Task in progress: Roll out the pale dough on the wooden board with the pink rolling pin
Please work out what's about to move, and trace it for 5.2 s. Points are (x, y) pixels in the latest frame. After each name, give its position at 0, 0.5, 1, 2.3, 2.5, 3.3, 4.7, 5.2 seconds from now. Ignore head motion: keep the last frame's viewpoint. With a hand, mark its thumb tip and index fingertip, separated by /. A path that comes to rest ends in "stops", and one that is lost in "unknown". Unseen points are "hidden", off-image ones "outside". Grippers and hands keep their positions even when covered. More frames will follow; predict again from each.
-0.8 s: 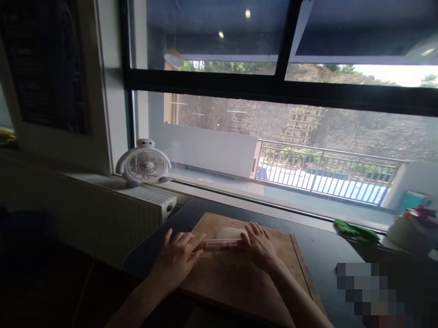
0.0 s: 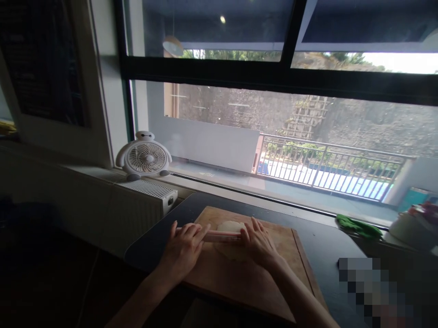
pink rolling pin: (219, 235) (221, 236) (222, 231) (235, 229) (237, 224) hidden (226, 236) (224, 235)
left hand: (201, 240)/(213, 227) (203, 240)/(215, 227) (207, 236)/(216, 225) (237, 228)/(240, 221) (245, 218)/(245, 220) unknown
right hand: (245, 230)/(246, 225) (245, 244)/(246, 230) (240, 212)/(239, 211) (248, 248)/(249, 232) (260, 233)/(259, 228) (295, 266)/(293, 247) (247, 248)/(246, 241) (243, 253)/(244, 239)

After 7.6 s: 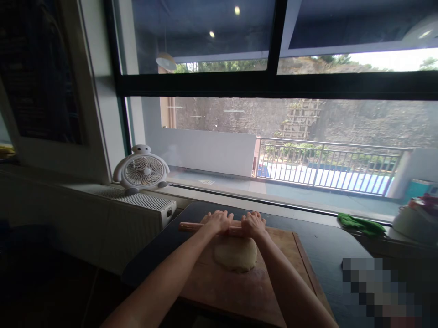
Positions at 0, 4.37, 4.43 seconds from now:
pink rolling pin: (223, 230) (267, 231) (267, 231)
left hand: (233, 218)/(231, 218) (233, 236)/(228, 233) (230, 237)/(227, 234)
right hand: (242, 217)/(246, 218) (279, 233)/(280, 237) (280, 233)/(280, 237)

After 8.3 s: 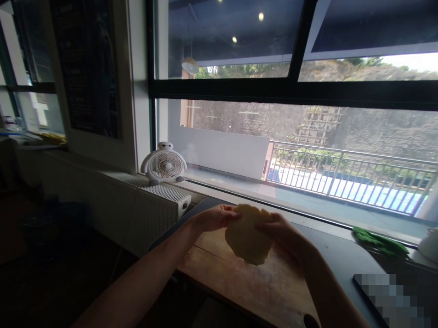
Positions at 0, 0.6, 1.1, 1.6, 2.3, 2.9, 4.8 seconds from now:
pink rolling pin: hidden (280, 236) (280, 236) (279, 235) (239, 240) (232, 247) (257, 244)
pale dough: (249, 234) (251, 257) (249, 263) stops
right hand: (258, 226)/(255, 221) (271, 264)/(272, 274) (269, 271)/(261, 265) (289, 246)/(285, 239) (257, 239)/(262, 244) (254, 236)/(257, 233) (284, 272)/(274, 255)

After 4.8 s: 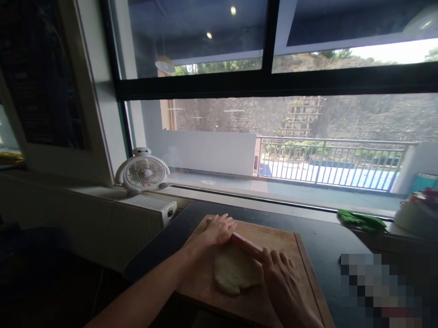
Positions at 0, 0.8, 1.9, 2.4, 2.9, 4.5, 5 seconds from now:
pink rolling pin: (244, 243) (246, 246) (241, 253) (256, 247) (256, 245) (227, 249) (232, 276)
right hand: (273, 267)/(262, 252) (267, 277)/(254, 253) (255, 281)/(248, 258) (272, 280)/(262, 256) (271, 266)/(268, 261) (239, 231)/(239, 232) (250, 256)/(244, 249)

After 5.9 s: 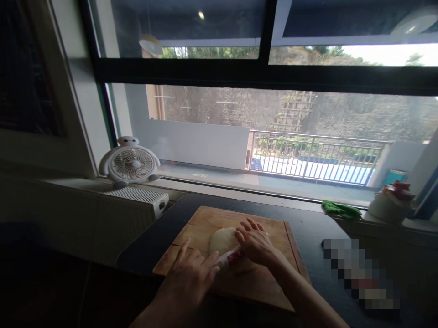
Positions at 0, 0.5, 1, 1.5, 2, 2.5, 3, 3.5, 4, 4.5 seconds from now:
pink rolling pin: (224, 260) (224, 270) (219, 254) (219, 273) (218, 254) (218, 253) (220, 266) (232, 243) (226, 255) (228, 250)
left hand: (215, 268)/(221, 254) (216, 282)/(222, 264) (204, 257)/(206, 254) (203, 273)/(206, 275) (201, 251)/(202, 256) (200, 243)/(199, 252) (201, 249)/(198, 259) (224, 215)/(220, 211) (211, 235)/(213, 223) (213, 232)/(216, 220)
right hand: (239, 233)/(236, 237) (241, 243)/(238, 238) (227, 223)/(229, 220) (240, 252)/(235, 248) (232, 230)/(232, 222) (232, 230)/(233, 222) (232, 264)/(231, 244) (253, 240)/(252, 233) (247, 262)/(246, 246) (248, 246)/(251, 237)

